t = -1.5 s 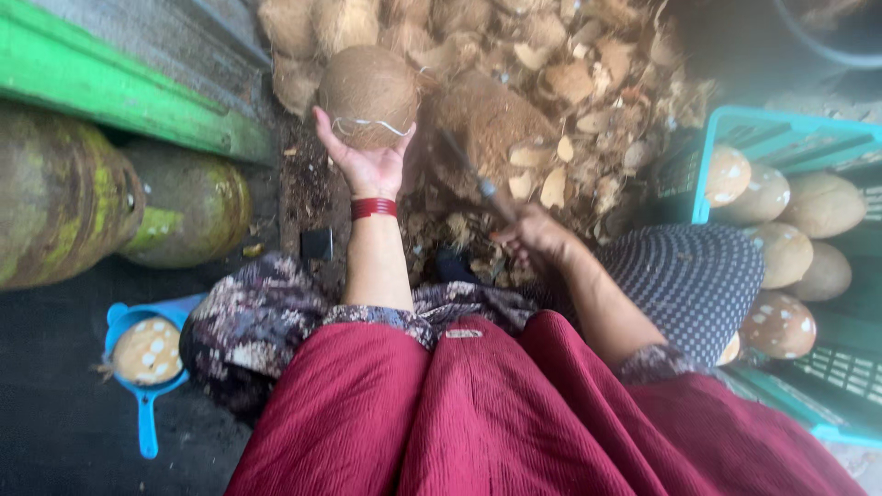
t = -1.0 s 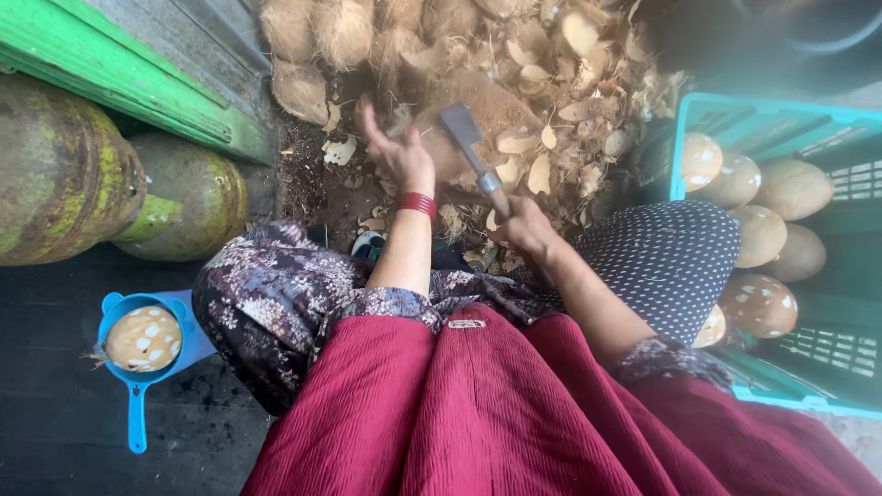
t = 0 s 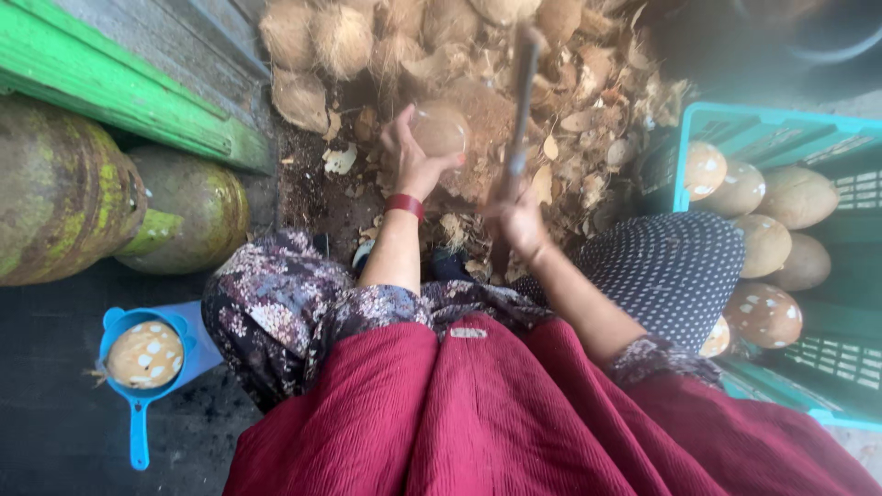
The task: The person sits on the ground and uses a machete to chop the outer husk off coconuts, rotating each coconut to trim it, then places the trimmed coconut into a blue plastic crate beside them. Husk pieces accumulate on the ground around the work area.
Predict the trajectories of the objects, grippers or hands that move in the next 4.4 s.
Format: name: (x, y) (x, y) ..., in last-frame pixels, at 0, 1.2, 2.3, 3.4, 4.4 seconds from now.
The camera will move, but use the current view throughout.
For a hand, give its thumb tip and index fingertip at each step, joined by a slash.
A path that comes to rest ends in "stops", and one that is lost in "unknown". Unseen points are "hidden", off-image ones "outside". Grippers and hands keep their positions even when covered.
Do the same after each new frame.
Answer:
machete with wooden handle: (515, 158) (515, 144) (500, 171) (494, 181) (487, 165)
left hand: (464, 166)/(416, 101) (467, 169)/(443, 100) (467, 170)/(426, 109) (470, 171)/(440, 104) (467, 175)/(443, 105)

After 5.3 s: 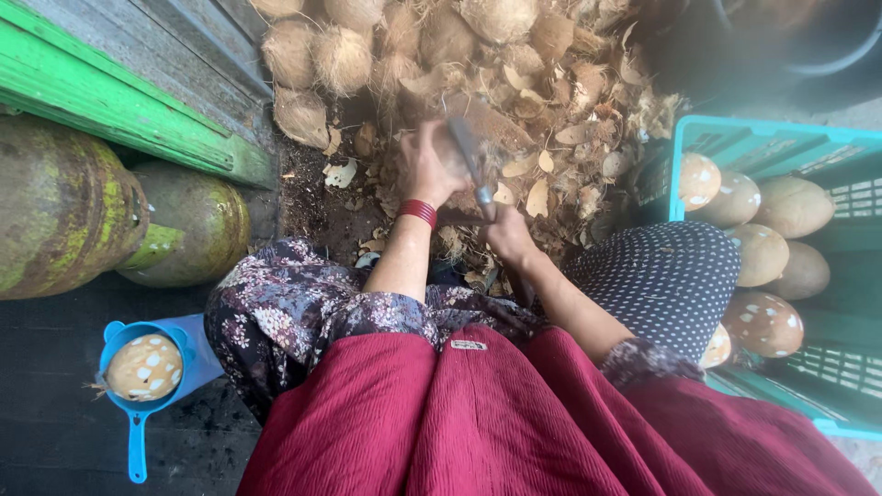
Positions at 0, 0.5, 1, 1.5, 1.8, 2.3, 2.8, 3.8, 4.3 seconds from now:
machete with wooden handle: (482, 190) (494, 189) (489, 187) (504, 188) (502, 176) (499, 178) (513, 171) (490, 186) (500, 193)
right hand: (484, 222)/(480, 206) (485, 229)/(483, 222) (482, 232)/(486, 225) (486, 228)/(486, 220) (490, 223)/(493, 217) (486, 227)/(494, 215) (495, 224)/(503, 220) (476, 230)/(483, 222) (488, 228)/(489, 228)

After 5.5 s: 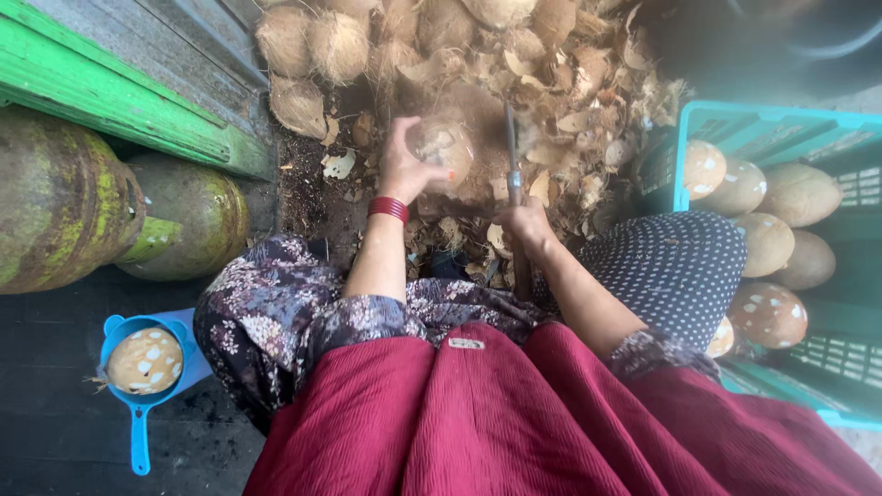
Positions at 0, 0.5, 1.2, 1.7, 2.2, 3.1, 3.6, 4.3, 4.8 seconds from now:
machete with wooden handle: (514, 178) (522, 184) (482, 180) (511, 177) (517, 181) (510, 186) (499, 171) (500, 185) (507, 189)
left hand: (460, 176)/(426, 120) (466, 177)/(430, 117) (475, 175)/(442, 112) (467, 186)/(436, 112) (470, 177)/(434, 112) (468, 177)/(436, 113) (470, 179)/(447, 113) (472, 177)/(455, 115) (473, 178)/(443, 115)
right hand: (495, 218)/(496, 213) (494, 216)/(494, 215) (480, 228)/(485, 220) (499, 216)/(502, 211) (490, 213)/(494, 207) (488, 218)/(484, 215) (482, 209)/(489, 205) (486, 226)/(488, 219) (495, 215)/(493, 215)

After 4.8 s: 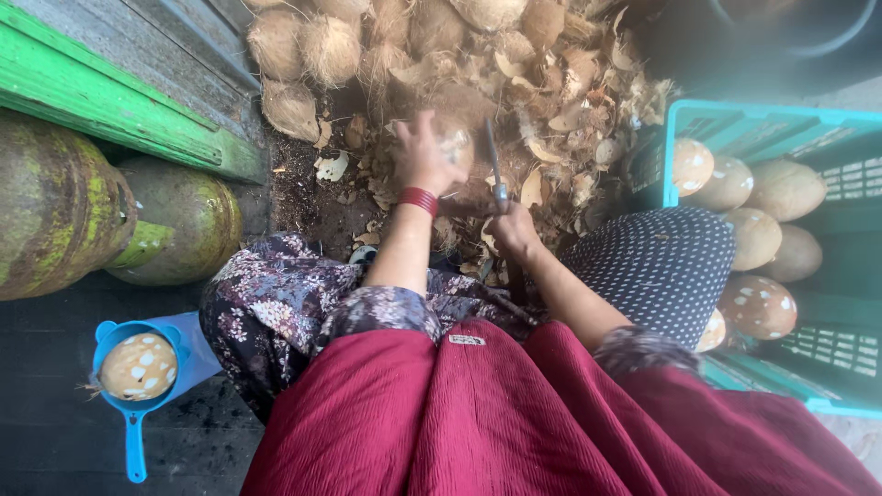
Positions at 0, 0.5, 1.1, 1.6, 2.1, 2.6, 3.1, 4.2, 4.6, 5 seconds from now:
machete with wooden handle: (500, 189) (493, 188) (496, 181) (491, 192) (477, 175) (495, 167) (492, 173) (495, 154) (488, 178) (510, 165)
left hand: (466, 178)/(435, 117) (464, 178)/(437, 116) (465, 183)/(441, 117) (451, 186)/(431, 119) (462, 176)/(432, 113) (452, 183)/(435, 116) (459, 177)/(432, 112) (465, 177)/(426, 116) (454, 181)/(432, 112) (448, 179)/(428, 110)
right hand: (488, 215)/(487, 214) (484, 220)/(479, 215) (480, 221)/(482, 213) (479, 230)/(481, 223) (480, 216)/(482, 202) (481, 208)/(489, 203) (481, 216)/(487, 208) (477, 201)/(486, 200) (482, 223)/(485, 216) (490, 207)/(494, 195)

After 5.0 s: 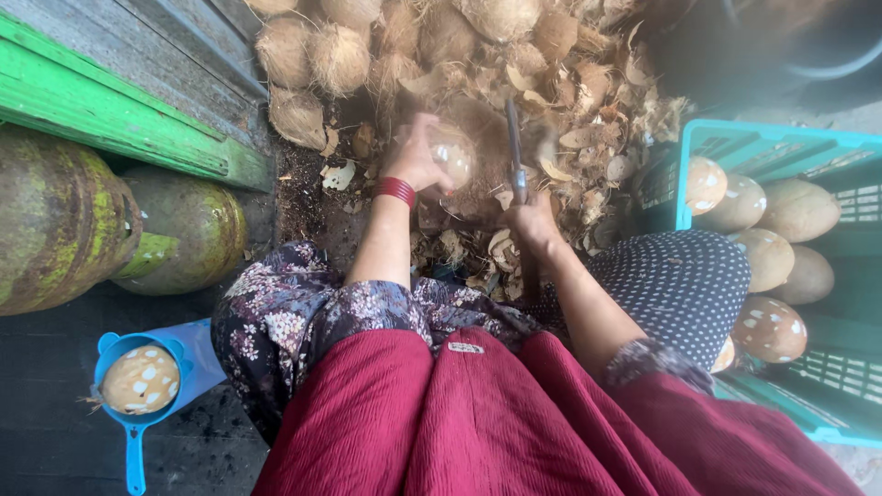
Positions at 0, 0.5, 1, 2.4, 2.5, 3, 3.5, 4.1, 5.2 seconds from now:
machete with wooden handle: (518, 178) (508, 175) (511, 182) (489, 175) (485, 182) (485, 190) (477, 195) (490, 185) (494, 191)
right hand: (496, 219)/(501, 207) (486, 220)/(498, 207) (497, 220)/(502, 211) (482, 218)/(486, 209) (475, 218)/(480, 212) (479, 211)/(483, 217) (471, 223)/(476, 215) (485, 215)/(479, 207) (474, 223)/(478, 220)

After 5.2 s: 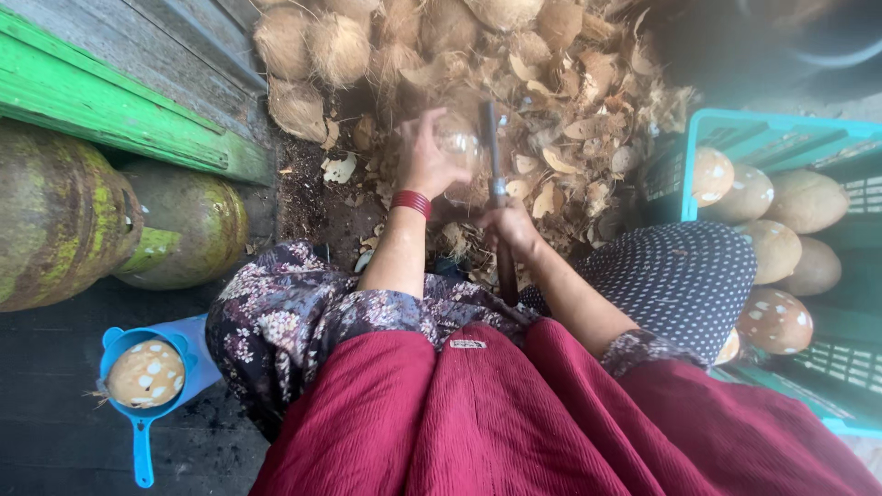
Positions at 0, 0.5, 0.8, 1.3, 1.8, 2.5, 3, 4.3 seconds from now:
left hand: (466, 175)/(441, 112) (469, 185)/(444, 114) (469, 188)/(451, 119) (470, 184)/(446, 116) (465, 184)/(441, 116) (471, 181)/(447, 119) (465, 187)/(426, 114) (462, 160)/(398, 128)
right hand: (477, 216)/(481, 213) (476, 221)/(482, 210) (486, 217)/(488, 204) (488, 207)/(490, 202) (489, 210)/(493, 205) (490, 205)/(493, 202) (489, 222)/(493, 217) (492, 234)/(493, 225)

